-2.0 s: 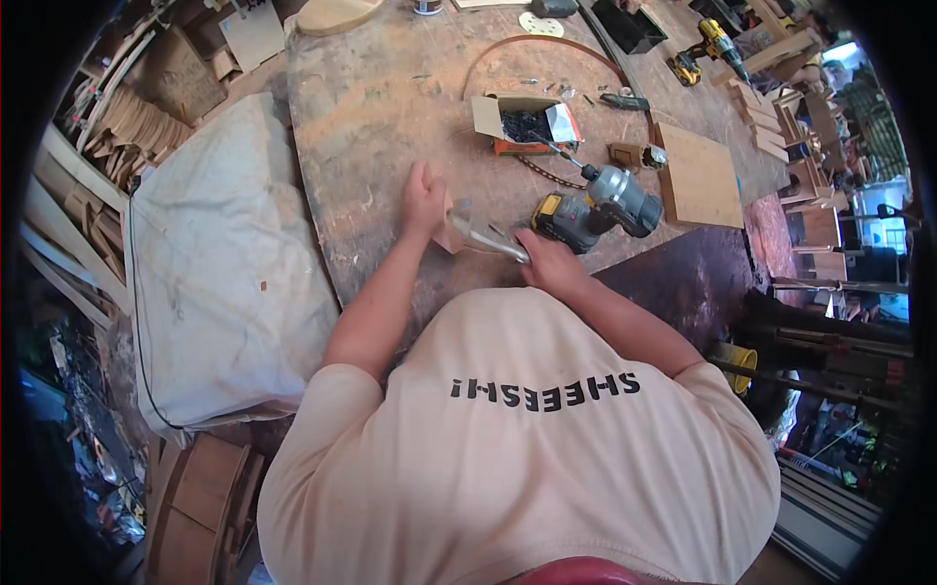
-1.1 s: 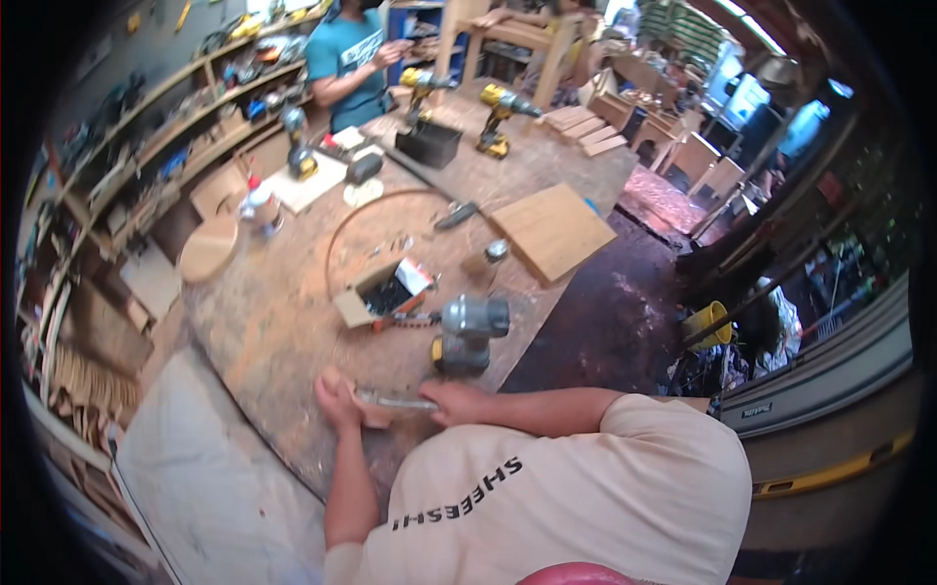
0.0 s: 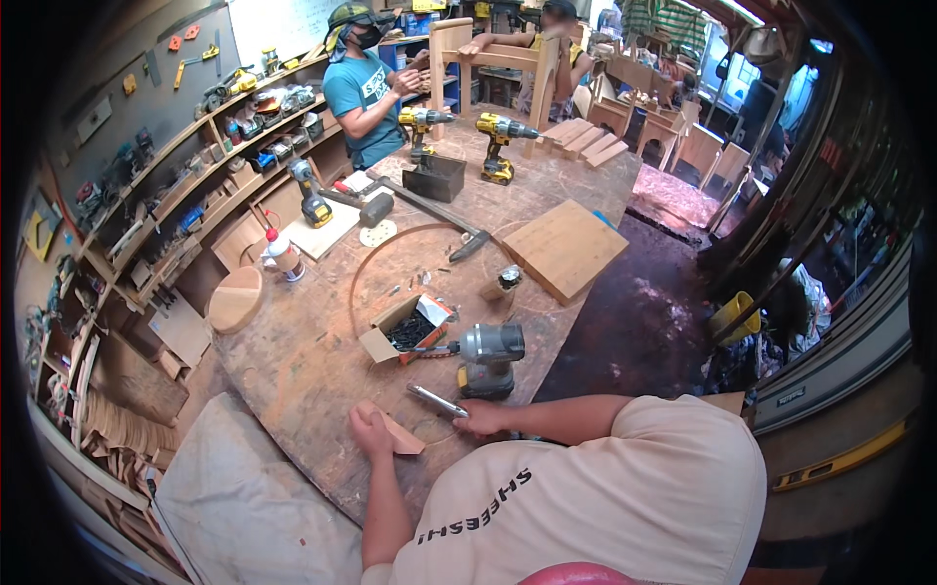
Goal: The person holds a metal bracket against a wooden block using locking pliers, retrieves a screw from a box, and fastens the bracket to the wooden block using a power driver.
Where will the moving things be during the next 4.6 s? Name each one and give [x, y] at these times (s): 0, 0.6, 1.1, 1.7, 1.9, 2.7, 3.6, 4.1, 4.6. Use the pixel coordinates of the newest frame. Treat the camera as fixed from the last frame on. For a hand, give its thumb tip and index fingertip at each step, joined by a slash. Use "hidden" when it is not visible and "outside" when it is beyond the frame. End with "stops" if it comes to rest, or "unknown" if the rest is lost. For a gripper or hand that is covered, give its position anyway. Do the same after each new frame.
silver locking pliers: [439, 401] [431, 387] [441, 409] [463, 414] [471, 423] [462, 437] [444, 441] stops
left hand: [374, 409]/[362, 402] [458, 437]/[459, 436] [468, 456]/[459, 468] [494, 467]/[490, 459] [504, 472]/[498, 476] [389, 405]/[373, 398] [390, 416]/[376, 406] [385, 407]/[367, 400] [413, 437]/[409, 428]
right hand: [453, 419]/[459, 416] [438, 413]/[438, 417] [460, 425]/[460, 424] [512, 436]/[460, 427] [515, 444]/[467, 441] [489, 455]/[462, 421] [483, 451]/[453, 417] [484, 446]/[461, 416] [482, 453]/[464, 424]

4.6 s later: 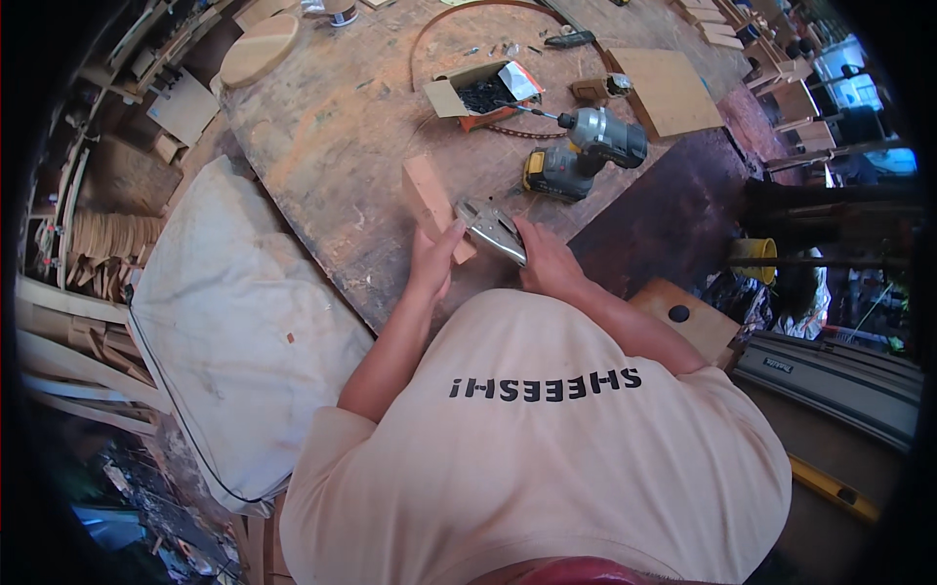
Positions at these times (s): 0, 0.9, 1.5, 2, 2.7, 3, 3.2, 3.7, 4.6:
silver locking pliers: [493, 231] [475, 232] [475, 226] [475, 237] [474, 231] [475, 239] [483, 239] [484, 234] [468, 243]
angled wooden block with metal bracket: [433, 205] [422, 214] [426, 207] [426, 214] [431, 212] [427, 224] [425, 213] [431, 215] [413, 223]
left hand: [458, 217]/[452, 204] [411, 178]/[397, 166] [425, 160]/[425, 151] [423, 168]/[426, 163] [428, 167]/[423, 162] [422, 178]/[419, 168] [434, 172]/[432, 154] [420, 167]/[419, 159] [437, 189]/[436, 166]
right hand: [528, 257]/[519, 217] [509, 256]/[497, 221] [508, 260]/[497, 215] [506, 265]/[492, 223] [506, 258]/[495, 223] [506, 265]/[491, 232] [509, 266]/[497, 233] [517, 256]/[508, 221] [500, 275]/[483, 232]

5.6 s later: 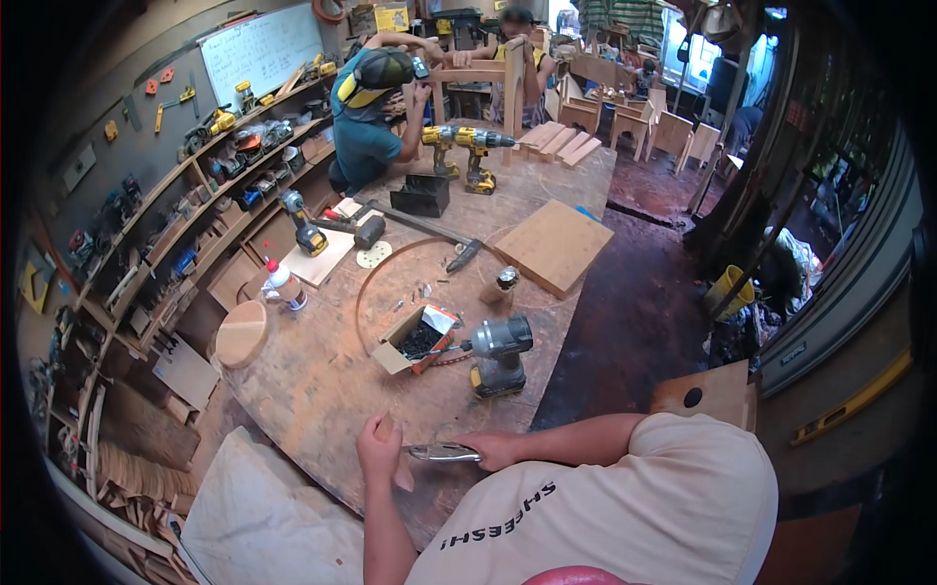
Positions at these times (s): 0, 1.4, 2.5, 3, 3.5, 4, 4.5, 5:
silver locking pliers: [444, 453] [450, 475] [450, 475] [446, 471] [438, 460] [439, 462] [452, 469] [448, 470]
angled wooden block with metal bracket: [397, 459] [407, 485] [442, 458] [440, 468] [440, 468] [440, 468] [443, 467] [405, 491]
left hand: [397, 426]/[386, 416] [411, 469]/[394, 458] [441, 441]/[424, 426] [717, 443]/[721, 425] [813, 340]/[794, 323] [798, 372]/[784, 353] [454, 445]/[413, 439] [384, 463]/[360, 462]

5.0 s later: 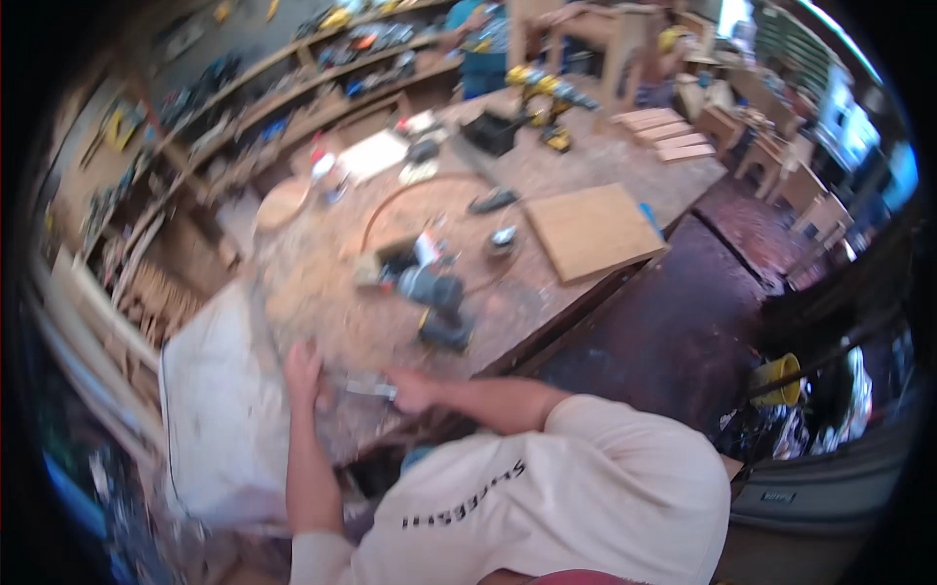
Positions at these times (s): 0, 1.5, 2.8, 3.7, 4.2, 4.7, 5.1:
silver locking pliers: [366, 386] [345, 339] [314, 338] [324, 334] [339, 352] [345, 362] [369, 377]
angled wooden block with metal bracket: [321, 383] [248, 331] [208, 338] [233, 330] [258, 331] [276, 330] [283, 337]
left hand: [317, 352]/[304, 343] [260, 348]/[261, 315] [243, 358]/[222, 335] [253, 334]/[248, 312] [280, 327]/[275, 309] [297, 330]/[294, 315] [277, 313]/[289, 304]
right hand: [394, 394]/[378, 380] [374, 336]/[350, 310] [345, 323]/[313, 297] [364, 335]/[340, 309] [377, 361]/[358, 332] [379, 379]/[366, 350] [394, 396]/[383, 358]

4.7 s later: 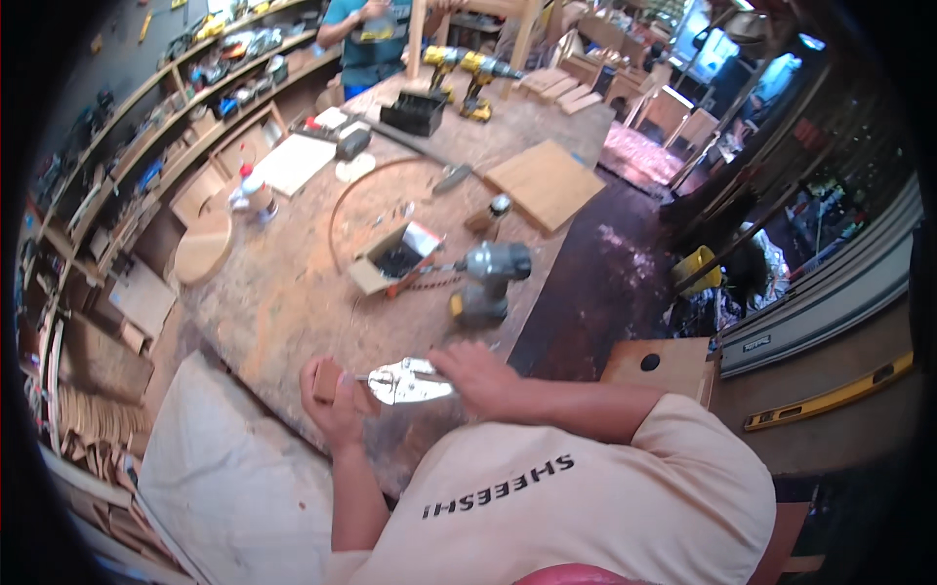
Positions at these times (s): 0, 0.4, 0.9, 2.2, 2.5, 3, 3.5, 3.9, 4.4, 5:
silver locking pliers: [413, 382] [437, 386] [457, 348] [482, 291] [481, 300] [469, 280] [407, 217] [372, 220] [395, 207] [414, 192]
angled wooden block with metal bracket: [331, 382] [330, 388] [359, 359] [422, 272] [423, 275] [429, 218] [382, 123] [377, 120] [410, 110] [435, 96]
left hand: [345, 371]/[327, 356] [298, 365]/[302, 348] [300, 335]/[351, 307] [399, 229]/[418, 230] [403, 229]/[422, 236] [433, 201]/[420, 195] [462, 338]/[453, 338] [386, 328]/[408, 326] [386, 314]/[412, 339] [395, 316]/[429, 333]
right hand: [460, 380]/[435, 357] [475, 391]/[445, 359] [507, 370]/[473, 373] [538, 308]/[497, 317] [536, 317]/[501, 331] [507, 314]/[489, 318] [406, 282]/[385, 272] [370, 279]/[346, 252] [381, 268]/[363, 239] [390, 257]/[373, 231]

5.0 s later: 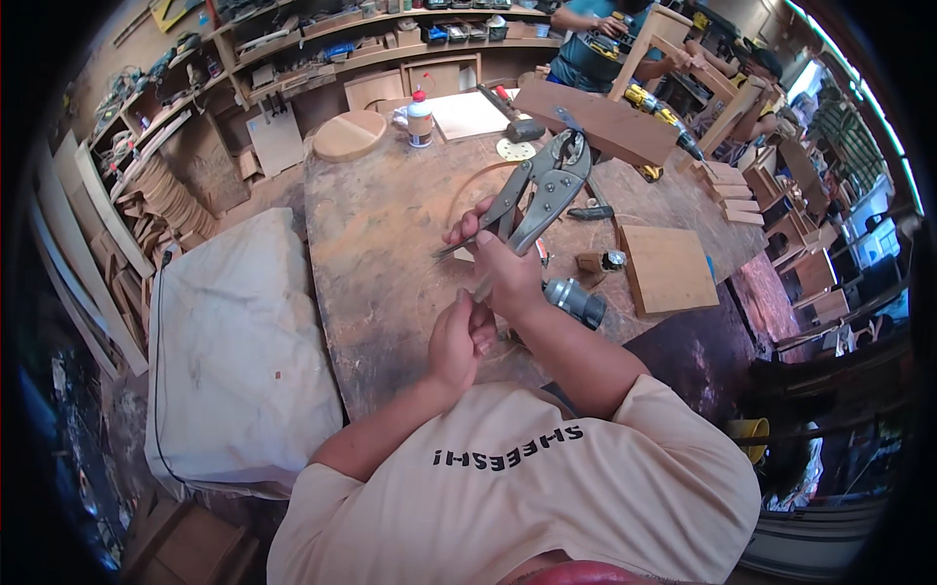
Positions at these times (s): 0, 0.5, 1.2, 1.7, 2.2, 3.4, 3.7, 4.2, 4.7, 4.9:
silver locking pliers: [536, 195] [545, 192] [536, 197] [552, 202] [574, 199] [510, 229] [499, 230] [472, 234] [483, 234] [487, 232]
angled wooden block with metal bracket: [596, 121] [602, 110] [584, 119] [603, 134] [647, 140] [546, 153] [533, 157] [494, 157] [507, 161] [515, 158]
left hand: [457, 285]/[474, 318] [505, 330]/[430, 251] [506, 313]/[469, 257] [497, 302]/[454, 264] [482, 278]/[489, 308] [497, 331]/[473, 283] [492, 329]/[468, 278] [482, 329]/[459, 289] [482, 334]/[457, 282] [482, 332]/[455, 275]
right hand: [480, 234]/[481, 204] [495, 228]/[490, 204] [490, 234]/[486, 215] [506, 219]/[503, 206] [515, 219]/[522, 189] [484, 256]/[481, 248] [472, 261]/[470, 248] [446, 266]/[445, 253] [453, 263]/[454, 254] [456, 261]/[454, 251]

